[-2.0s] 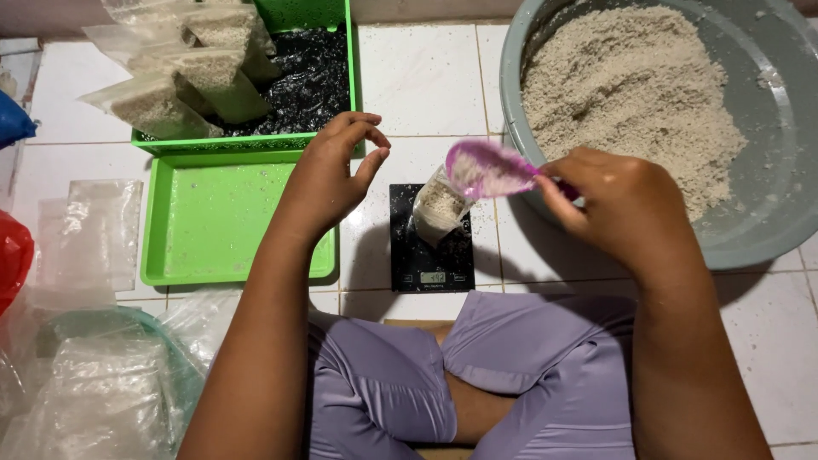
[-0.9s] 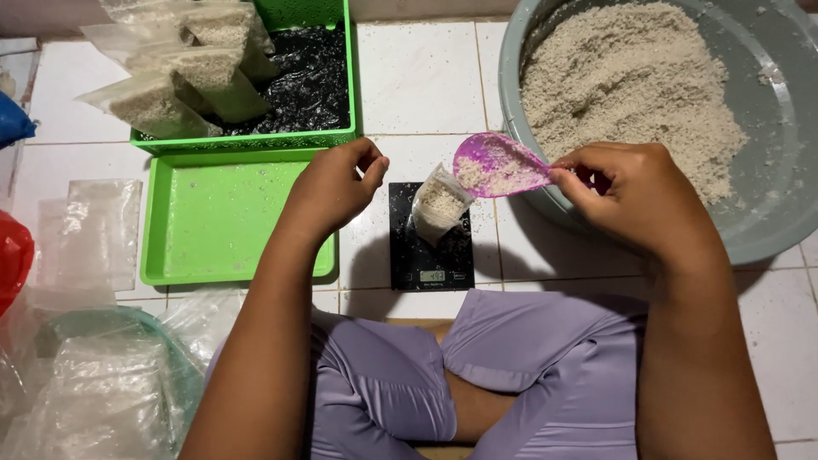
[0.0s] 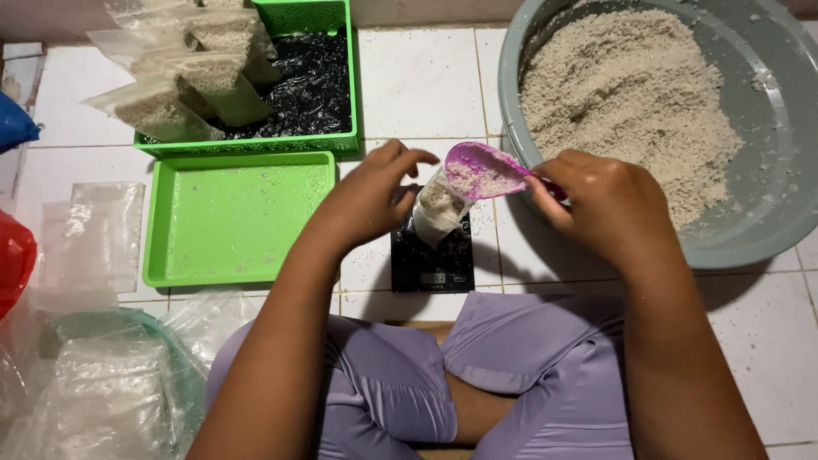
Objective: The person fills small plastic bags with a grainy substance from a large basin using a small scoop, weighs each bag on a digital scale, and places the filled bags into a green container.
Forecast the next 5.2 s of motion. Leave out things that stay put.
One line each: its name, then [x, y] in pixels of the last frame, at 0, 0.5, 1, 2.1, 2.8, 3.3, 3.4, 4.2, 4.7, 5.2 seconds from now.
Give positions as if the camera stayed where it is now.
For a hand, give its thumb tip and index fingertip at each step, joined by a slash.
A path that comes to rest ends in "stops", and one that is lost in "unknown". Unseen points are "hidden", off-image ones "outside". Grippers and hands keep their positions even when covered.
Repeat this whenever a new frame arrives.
purple plastic scoop: [506, 176] [514, 166] [512, 170] [679, 118] [470, 198] [448, 204] [452, 205] [517, 167] [517, 167] [496, 182]
small clear bag of grains: [440, 210] [440, 210] [440, 210] [440, 210] [428, 220] [424, 222] [423, 222] [430, 210] stops
left hand: [408, 196]/[434, 164] [402, 161]/[393, 162] [392, 166]/[398, 158] [395, 185]/[392, 160] [413, 204]/[400, 211] [411, 205]/[400, 212] [411, 205]/[400, 212] [368, 148]/[362, 145] [386, 181]/[407, 149] [404, 207]/[437, 187]
right hand: [544, 177]/[545, 173] [558, 169]/[554, 159] [556, 173]/[552, 167] [689, 152]/[689, 140] [499, 216]/[503, 214] [480, 215]/[478, 226] [482, 218]/[489, 227] [563, 183]/[554, 168] [559, 184]/[554, 165] [535, 194]/[531, 183]

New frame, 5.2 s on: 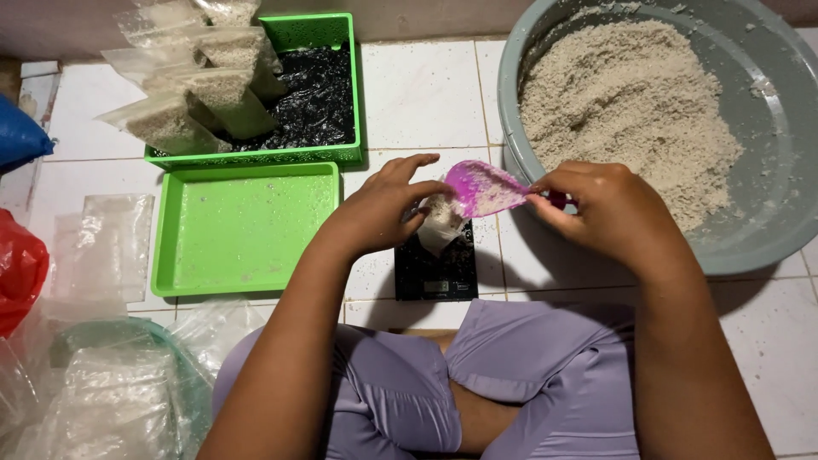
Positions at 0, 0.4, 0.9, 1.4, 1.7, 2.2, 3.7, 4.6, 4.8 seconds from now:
purple plastic scoop: [504, 192] [528, 175] [517, 181] [509, 188] [505, 187] [509, 183] [498, 189] [593, 194] [593, 180]
left hand: [415, 216]/[446, 197] [402, 177]/[402, 158] [398, 156]/[392, 180] [409, 188]/[417, 183] [416, 207]/[438, 196] [422, 207]/[433, 196] [383, 173]/[383, 162] [387, 199]/[381, 202] [421, 202]/[393, 225]
right hand: [542, 203]/[538, 192] [569, 190]/[568, 176] [560, 194]/[555, 180] [551, 197]/[546, 189] [548, 194]/[545, 186] [551, 191]/[549, 183] [533, 195]/[529, 187] [612, 203]/[605, 204] [587, 173]/[596, 166]

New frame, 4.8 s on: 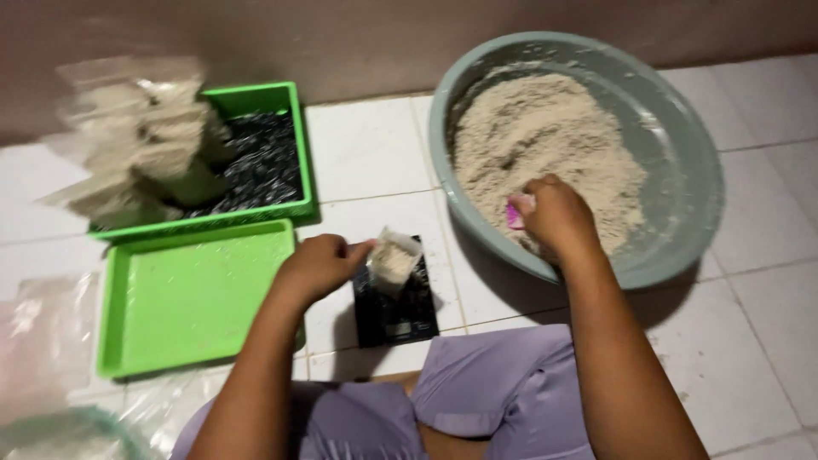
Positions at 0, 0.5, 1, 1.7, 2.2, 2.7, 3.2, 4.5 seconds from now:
purple plastic scoop: [521, 211] [540, 224] stops
small clear bag of grains: [394, 262] [358, 261] [323, 265] [394, 270] [393, 266] [393, 266] [393, 266] [387, 279]
left hand: [370, 246]/[347, 270] [340, 244]/[336, 257] [311, 254]/[301, 277] [382, 257]/[373, 274] [334, 247]/[318, 255] [341, 251]/[323, 255] [334, 267]/[357, 227] [370, 280]/[373, 258]
right hand: [516, 205]/[525, 198] [386, 238]/[397, 248] [348, 246]/[354, 254] [425, 248]/[429, 253] [428, 241]/[435, 245] [429, 242]/[433, 247] [421, 253]/[438, 243] [400, 297]/[395, 262]

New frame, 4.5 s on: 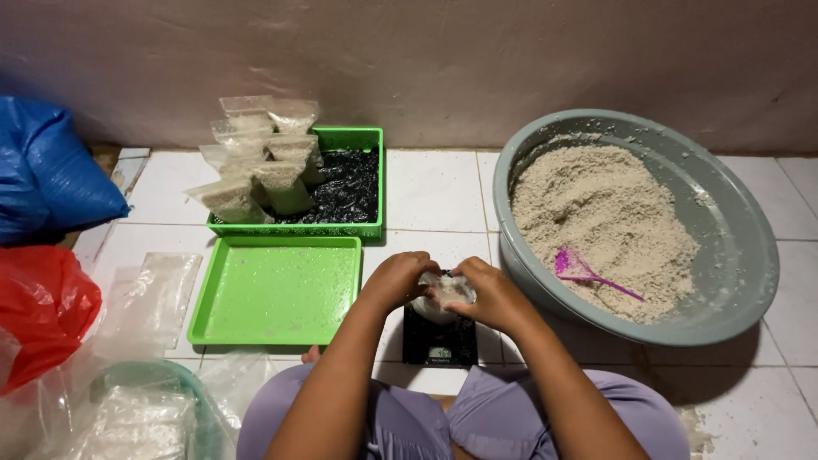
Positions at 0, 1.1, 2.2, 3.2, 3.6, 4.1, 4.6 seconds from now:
small clear bag of grains: [444, 295] [443, 296] [444, 291] [444, 290] [441, 295] [453, 290] [352, 194]
left hand: [428, 294]/[433, 276] [429, 286]/[439, 271] [430, 284]/[444, 273] [423, 286]/[426, 273] [433, 285]/[442, 265] [447, 283]/[452, 259] [342, 178]/[345, 167]
right hand: [454, 311]/[454, 280] [456, 290]/[456, 285] [460, 295]/[464, 289] [472, 291]/[477, 289] [458, 292]/[462, 288] [461, 288]/[461, 278] [478, 264]/[474, 256]

